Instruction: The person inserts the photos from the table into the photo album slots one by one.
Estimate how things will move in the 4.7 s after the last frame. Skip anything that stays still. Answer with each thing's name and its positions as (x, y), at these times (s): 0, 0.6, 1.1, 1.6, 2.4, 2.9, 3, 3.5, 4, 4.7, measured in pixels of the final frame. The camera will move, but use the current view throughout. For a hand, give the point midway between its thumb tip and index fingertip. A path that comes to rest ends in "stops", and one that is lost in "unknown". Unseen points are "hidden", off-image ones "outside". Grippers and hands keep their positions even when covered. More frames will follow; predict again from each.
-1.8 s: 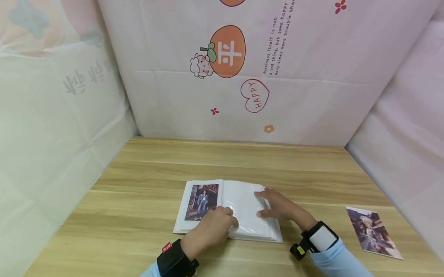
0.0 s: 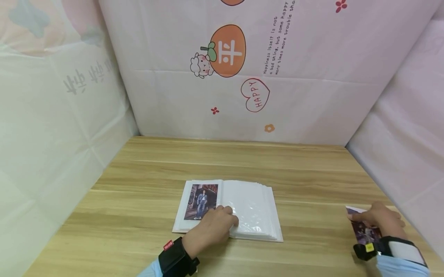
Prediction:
photo of a person in a silver headdress: (371, 230) (371, 229) (369, 228) (367, 228) (362, 223) (355, 210) (354, 208) (318, 188) (295, 176) (268, 161)

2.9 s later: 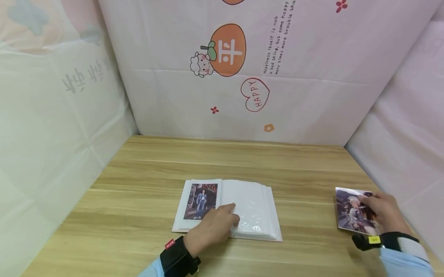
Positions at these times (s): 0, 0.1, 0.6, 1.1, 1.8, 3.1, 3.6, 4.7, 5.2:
photo of a person in a silver headdress: (354, 210) (353, 208) (318, 188) (295, 176) (268, 161) (245, 160) (247, 164) (247, 169) (244, 178)

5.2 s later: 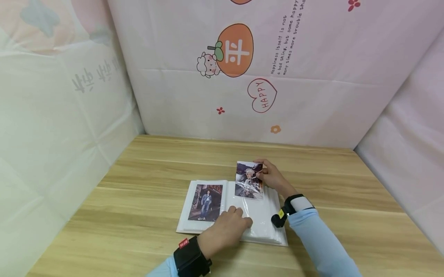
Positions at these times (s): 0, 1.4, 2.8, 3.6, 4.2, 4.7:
photo of a person in a silver headdress: (249, 180) (245, 195) (244, 201) stops
left hand: (247, 231) (247, 230) (247, 230) (247, 230) (249, 230) (236, 198)
right hand: (260, 167) (255, 177) (254, 182) (267, 206) stops

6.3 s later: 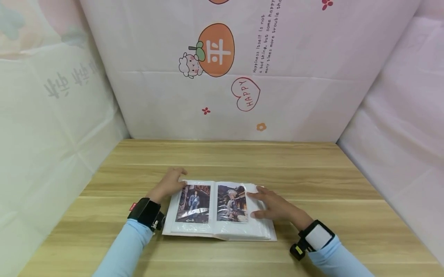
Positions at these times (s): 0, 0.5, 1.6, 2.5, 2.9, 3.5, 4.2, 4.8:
white photo album: (219, 210) (218, 211) (219, 211) (218, 209) (219, 210) (229, 212) (235, 210) (242, 210)
left hand: (191, 179) (187, 184) (181, 208) (179, 204) (179, 203) (198, 202) (213, 201) (228, 231)

